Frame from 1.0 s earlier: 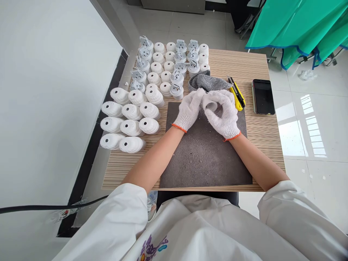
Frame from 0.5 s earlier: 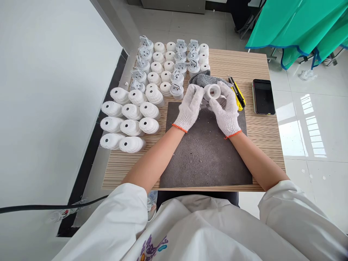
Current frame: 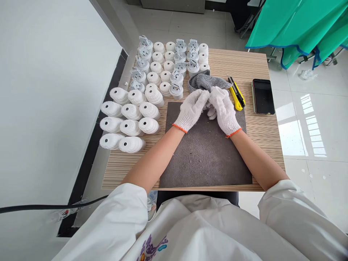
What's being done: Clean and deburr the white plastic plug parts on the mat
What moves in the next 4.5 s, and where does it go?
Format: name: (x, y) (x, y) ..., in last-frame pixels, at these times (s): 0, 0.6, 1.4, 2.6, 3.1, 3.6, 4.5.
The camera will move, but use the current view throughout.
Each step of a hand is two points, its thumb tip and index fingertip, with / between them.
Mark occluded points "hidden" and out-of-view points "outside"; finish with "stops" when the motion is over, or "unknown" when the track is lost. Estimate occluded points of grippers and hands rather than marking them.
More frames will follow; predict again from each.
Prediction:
white plastic plug part: (210, 100) (212, 97) (210, 94) (208, 98) (207, 96) (200, 97) (202, 98)
left hand: (206, 91)/(204, 104) (206, 89)/(205, 101) (208, 85)/(204, 87) (201, 84)/(208, 92) (207, 92)/(206, 91) (202, 92)/(202, 89) (201, 93)/(204, 90)
right hand: (213, 92)/(211, 91) (217, 89)/(210, 89) (204, 97)/(203, 99) (221, 83)/(211, 95) (224, 78)/(211, 88) unknown

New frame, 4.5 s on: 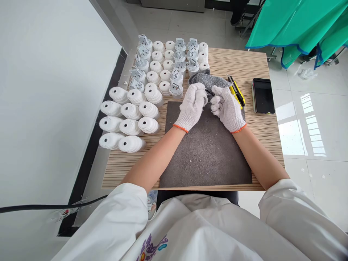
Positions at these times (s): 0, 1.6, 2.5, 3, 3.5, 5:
white plastic plug part: (202, 97) (202, 98) (205, 98) (207, 99) (210, 99) (210, 100)
left hand: (201, 92)/(204, 89) (204, 94)/(206, 90) (206, 95)/(208, 82) (205, 96)/(207, 84) (208, 95)/(212, 83) (205, 92)/(208, 97)

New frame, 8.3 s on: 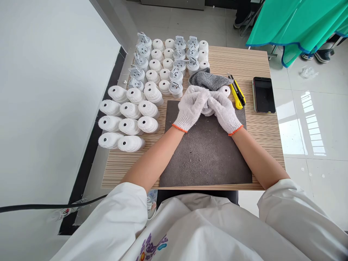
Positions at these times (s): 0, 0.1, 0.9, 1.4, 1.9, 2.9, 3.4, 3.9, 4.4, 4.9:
white plastic plug part: (208, 104) (209, 103) (206, 108) (206, 108) (211, 102) stops
left hand: (207, 91)/(202, 106) (211, 93)/(204, 105) (206, 89)/(210, 96) (207, 90)/(209, 96) (209, 92)/(209, 95) (209, 94)/(209, 99) (211, 93)/(210, 94) (212, 94)/(210, 95) (208, 90)/(210, 89) (207, 92)/(209, 93)

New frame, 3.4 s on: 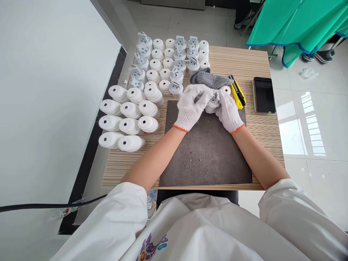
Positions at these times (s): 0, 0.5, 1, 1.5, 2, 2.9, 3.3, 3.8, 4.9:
left hand: (211, 93)/(210, 94) (212, 94)/(211, 94) (208, 90)/(211, 89) (207, 92)/(209, 93) (207, 94)/(206, 102) (211, 95)/(208, 101) (211, 95)/(212, 93) (209, 94)/(210, 95) (212, 96)/(209, 100)
right hand: (218, 91)/(211, 90) (219, 91)/(212, 89) (217, 91)/(210, 92) (217, 91)/(210, 92) (213, 92)/(206, 97) (217, 91)/(209, 91) (219, 91)/(211, 89) (216, 93)/(210, 91) (217, 93)/(209, 91)

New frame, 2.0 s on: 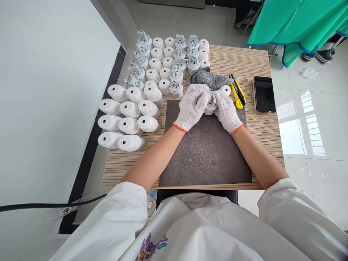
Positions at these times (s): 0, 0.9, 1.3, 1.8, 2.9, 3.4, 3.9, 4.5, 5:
left hand: (207, 93)/(206, 101) (211, 94)/(208, 100) (211, 94)/(212, 93) (209, 93)/(210, 95) (212, 96)/(209, 100) (214, 97)/(211, 101) (212, 95)/(215, 95) (214, 99)/(219, 95) (214, 99)/(218, 93)
right hand: (213, 91)/(206, 96) (217, 90)/(209, 91) (219, 91)/(211, 89) (216, 92)/(210, 90) (217, 92)/(209, 91) (218, 92)/(212, 89) (218, 93)/(211, 90) (219, 94)/(209, 92) (219, 96)/(210, 93)

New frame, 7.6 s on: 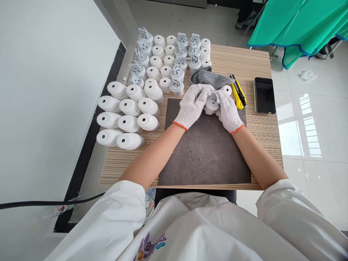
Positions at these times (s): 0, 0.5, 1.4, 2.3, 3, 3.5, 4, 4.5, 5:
white plastic plug part: (213, 102) (212, 102) (209, 101) (211, 100) (209, 100) (209, 100) (213, 100) (208, 98) (200, 104)
gray knitted cloth: (210, 78) (210, 78) (210, 78) (210, 78) (210, 78) (210, 78) (210, 78) (210, 78) (223, 101)
left hand: (208, 89)/(211, 91) (208, 89)/(212, 93) (205, 93)/(207, 99) (209, 100)/(211, 92) (210, 102)/(210, 94) (211, 103)/(211, 93) (214, 104)/(214, 94) (210, 103)/(211, 92) (202, 110)/(202, 95)

